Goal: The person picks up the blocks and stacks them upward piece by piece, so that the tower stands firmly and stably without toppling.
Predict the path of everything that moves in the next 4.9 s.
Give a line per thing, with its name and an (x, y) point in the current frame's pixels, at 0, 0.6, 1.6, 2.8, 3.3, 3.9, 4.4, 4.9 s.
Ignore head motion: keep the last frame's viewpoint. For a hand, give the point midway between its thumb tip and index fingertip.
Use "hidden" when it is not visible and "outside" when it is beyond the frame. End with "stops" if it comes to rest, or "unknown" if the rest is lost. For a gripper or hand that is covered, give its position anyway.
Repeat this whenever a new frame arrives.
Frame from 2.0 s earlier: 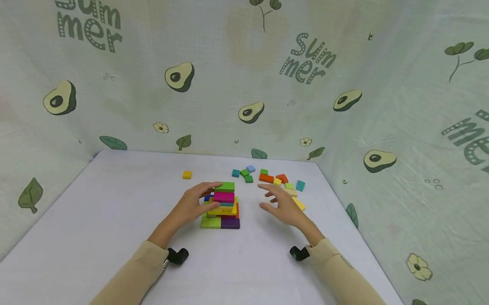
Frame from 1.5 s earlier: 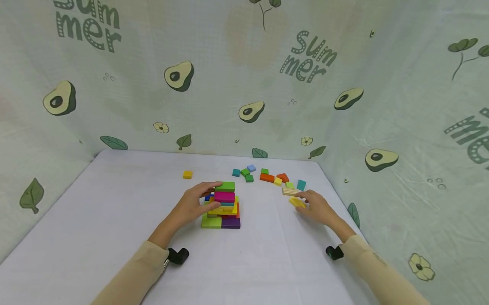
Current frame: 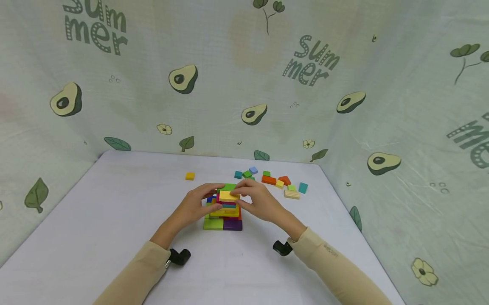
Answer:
lime green square block: (292, 188) (292, 188) (292, 188) (292, 188) (289, 189) (282, 193) (274, 191) (237, 182)
right hand: (233, 201) (231, 201) (230, 197) (287, 188) (287, 190) (281, 196) (274, 193) (235, 186)

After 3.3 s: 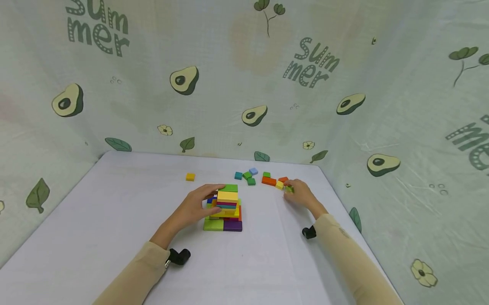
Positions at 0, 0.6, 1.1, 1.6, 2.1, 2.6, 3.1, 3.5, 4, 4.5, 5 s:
lime green square block: (289, 190) (282, 194) (274, 192) (237, 183) (228, 184) (225, 184) stops
yellow square block: (280, 184) (280, 184) (280, 184) (280, 184) (280, 184) (280, 184) (280, 184) (280, 184) (279, 185) (276, 189) (273, 191)
right hand: (287, 191) (281, 197) (274, 194) (236, 187) (227, 189) (226, 186) (228, 185) (266, 182) (280, 189) (280, 194) (275, 195)

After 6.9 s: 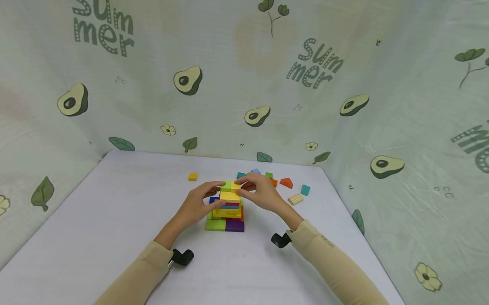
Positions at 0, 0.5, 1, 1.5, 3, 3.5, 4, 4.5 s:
dark green square block: (253, 182) (253, 182) (253, 182) (256, 188) (243, 185) (230, 194) (226, 194) (225, 193)
right hand: (236, 190) (251, 182) (254, 186) (257, 193) (245, 190) (233, 198) (231, 199) (228, 199)

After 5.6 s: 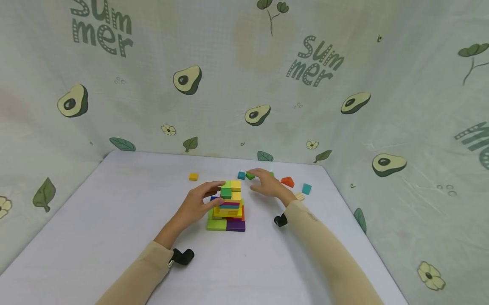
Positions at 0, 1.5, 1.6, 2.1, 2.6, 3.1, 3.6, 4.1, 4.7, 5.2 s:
teal square block: (241, 175) (254, 197) (255, 199) (250, 189) (238, 193) stops
right hand: (250, 180) (256, 200) (256, 201) (253, 192) (242, 197) (237, 197) (237, 198) (237, 198) (248, 190) (257, 186)

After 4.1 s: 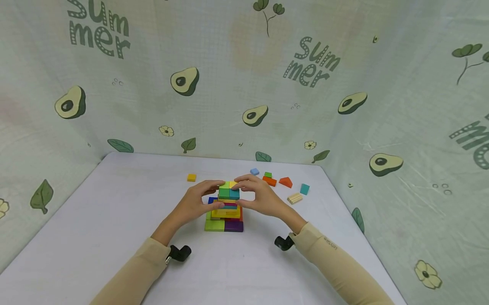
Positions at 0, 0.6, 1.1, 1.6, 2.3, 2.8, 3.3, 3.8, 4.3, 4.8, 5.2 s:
green square block: (254, 183) (254, 183) (254, 183) (255, 188) (251, 181) (231, 179) (226, 182) stops
right hand: (235, 199) (246, 191) (255, 186) (256, 191) (251, 183) (232, 182) (229, 185) (227, 184) (236, 180) (261, 178) (255, 177)

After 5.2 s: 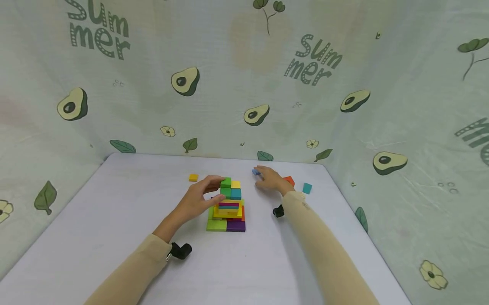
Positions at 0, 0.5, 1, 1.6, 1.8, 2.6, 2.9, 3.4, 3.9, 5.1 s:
light blue square block: (256, 172) (258, 178) (257, 186) (248, 177) (242, 180) (236, 182) stops
green square block: (270, 174) (270, 174) (270, 174) (270, 174) (270, 174) (270, 174) (270, 174) (270, 174) (270, 174) (261, 183)
right hand: (257, 176) (259, 181) (257, 188) (248, 180) (242, 183) (236, 185) (235, 184) (243, 180) (268, 177) (262, 186)

